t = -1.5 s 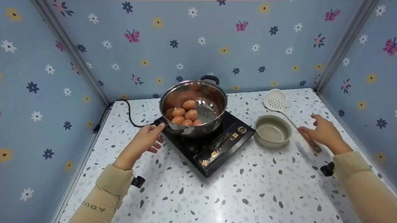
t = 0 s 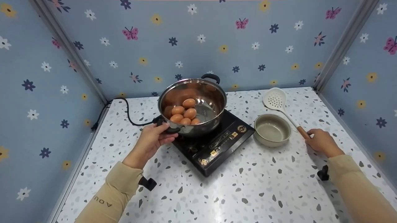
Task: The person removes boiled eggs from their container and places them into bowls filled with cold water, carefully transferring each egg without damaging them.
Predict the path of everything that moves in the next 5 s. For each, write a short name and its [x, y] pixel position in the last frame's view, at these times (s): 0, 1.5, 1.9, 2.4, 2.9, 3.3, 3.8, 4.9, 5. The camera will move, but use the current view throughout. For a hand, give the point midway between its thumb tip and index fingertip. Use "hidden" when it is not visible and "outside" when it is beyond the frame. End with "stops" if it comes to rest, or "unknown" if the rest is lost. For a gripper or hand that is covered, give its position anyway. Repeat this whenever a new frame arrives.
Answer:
white slotted spoon with wooden handle: [285, 113] [286, 113] [287, 114] [286, 114] [287, 113] [285, 104] [281, 95] [269, 77] [267, 76]
left hand: [164, 122] [148, 108] [146, 104] stops
right hand: [303, 134] [299, 131] [293, 135] [292, 128] [293, 125] [293, 120] [293, 112] [287, 94] [286, 93]

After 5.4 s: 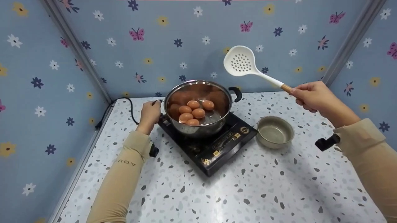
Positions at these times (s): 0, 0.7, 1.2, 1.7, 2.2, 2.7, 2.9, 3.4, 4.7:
white slotted spoon with wooden handle: [262, 75] [243, 77] [230, 85] [220, 95] [215, 100] [211, 100] [211, 100] [210, 107] [209, 116]
right hand: [284, 90] [266, 87] [253, 93] [241, 100] [236, 103] [233, 104] [233, 104] [232, 107] [232, 111]

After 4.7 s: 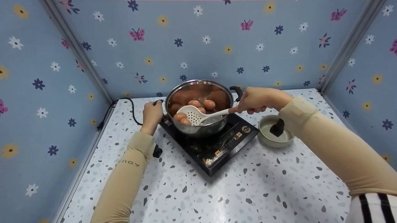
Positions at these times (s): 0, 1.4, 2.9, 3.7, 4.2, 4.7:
white slotted spoon with wooden handle: [210, 115] [209, 114] [233, 99] [248, 93] [255, 91] [265, 88]
brown egg: [180, 117] [184, 115] [210, 94] [226, 88] [233, 84] [247, 81]
right hand: [233, 110] [235, 110] [260, 102] [277, 98] [285, 98] [293, 96]

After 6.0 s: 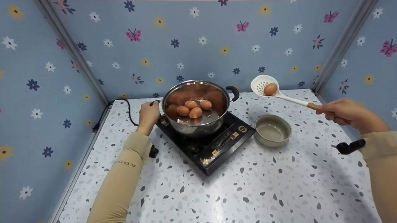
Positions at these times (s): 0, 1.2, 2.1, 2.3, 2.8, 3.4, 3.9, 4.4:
white slotted spoon with wooden handle: [285, 98] [289, 124] [293, 131] [295, 132] [295, 132] [301, 115] [299, 106] [292, 98]
brown egg: [270, 90] [273, 115] [272, 126] [268, 127] [266, 134] stops
right hand: [311, 108] [316, 134] [323, 141] [325, 140] [327, 137] [331, 125] [325, 120] [318, 113]

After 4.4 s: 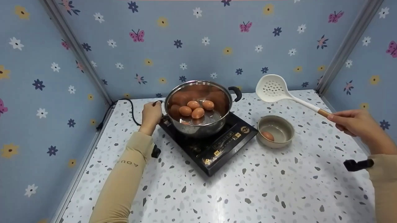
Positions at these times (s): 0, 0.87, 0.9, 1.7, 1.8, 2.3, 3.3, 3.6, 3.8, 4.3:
white slotted spoon with wooden handle: [295, 98] [283, 87] [282, 87] [267, 82] [264, 82] [250, 84] [229, 92] [227, 93] [227, 94] [224, 96]
right hand: [321, 114] [311, 102] [310, 102] [294, 97] [292, 96] [278, 94] [255, 97] [252, 97] [250, 96] [246, 97]

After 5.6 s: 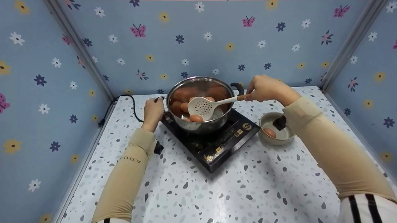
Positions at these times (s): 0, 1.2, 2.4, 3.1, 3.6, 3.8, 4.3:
white slotted spoon with wooden handle: [217, 103] [209, 113] [207, 107] [216, 101] [223, 96] [227, 95] [235, 92]
brown egg: [196, 118] [181, 116] [185, 109] [192, 101] [200, 95] [203, 93] [212, 90]
right hand: [242, 98] [232, 106] [234, 105] [243, 102] [251, 98] [254, 98] [263, 96]

